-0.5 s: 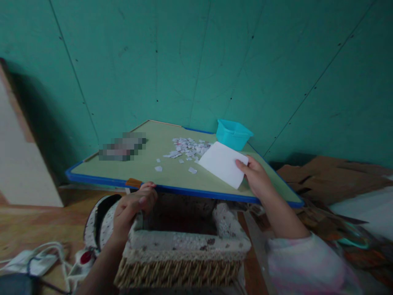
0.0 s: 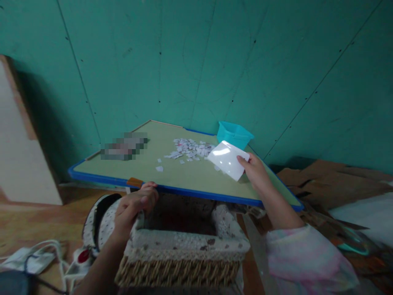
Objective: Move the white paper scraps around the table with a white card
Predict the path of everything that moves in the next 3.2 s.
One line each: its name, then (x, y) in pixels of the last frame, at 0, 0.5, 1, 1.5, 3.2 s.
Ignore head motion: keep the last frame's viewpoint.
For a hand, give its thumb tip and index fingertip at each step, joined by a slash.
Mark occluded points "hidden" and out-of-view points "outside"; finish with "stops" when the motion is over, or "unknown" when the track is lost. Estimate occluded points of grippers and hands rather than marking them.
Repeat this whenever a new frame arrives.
white card: (228, 160) (217, 152) (214, 155) (220, 153) (213, 161)
right hand: (235, 155)/(237, 156) (225, 146)/(226, 146) (222, 148)/(224, 147) (227, 147)/(228, 147) (219, 153)/(220, 150)

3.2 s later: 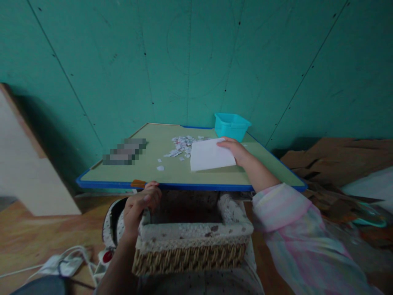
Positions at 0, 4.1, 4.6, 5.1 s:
white card: (211, 154) (217, 156) (219, 156) (208, 151)
left hand: (152, 194)/(149, 215) (142, 211)/(146, 231) stops
right hand: (216, 145)/(217, 143) (224, 148)/(228, 149) (226, 149)/(229, 150) (215, 145)/(219, 146)

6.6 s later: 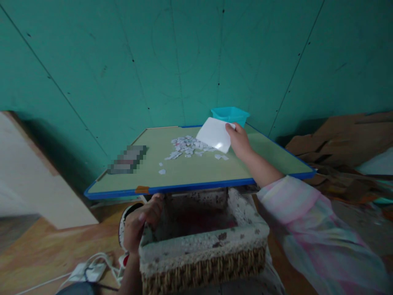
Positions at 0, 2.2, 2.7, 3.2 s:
white card: (215, 134) (221, 138) (228, 165) (206, 138)
pile of white paper scraps: (189, 147) (190, 142) (198, 143) (185, 144)
fabric-lined wicker basket: (202, 236) (194, 220) (198, 221) (197, 222)
right hand: (222, 123)/(226, 131) (231, 142)/(227, 142) (242, 168)/(241, 169) (218, 142)/(220, 147)

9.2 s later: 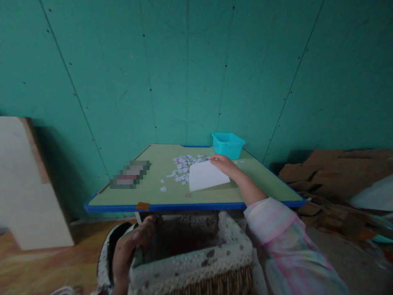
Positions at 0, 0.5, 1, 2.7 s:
white card: (208, 175) (204, 180) (205, 181) (212, 166)
fabric-lined wicker basket: (192, 255) (193, 256) (194, 258) (194, 263)
right hand: (211, 162)/(209, 163) (206, 165)/(204, 165) (205, 166)/(203, 166) (218, 155)/(214, 155)

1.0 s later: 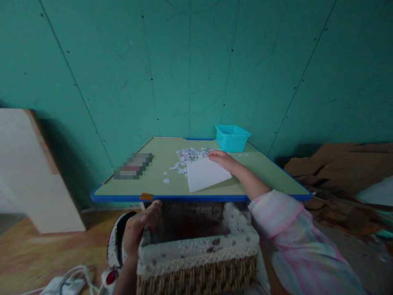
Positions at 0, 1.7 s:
white card: (208, 174) (215, 158)
right hand: (208, 158)/(206, 159) (222, 148)/(218, 148)

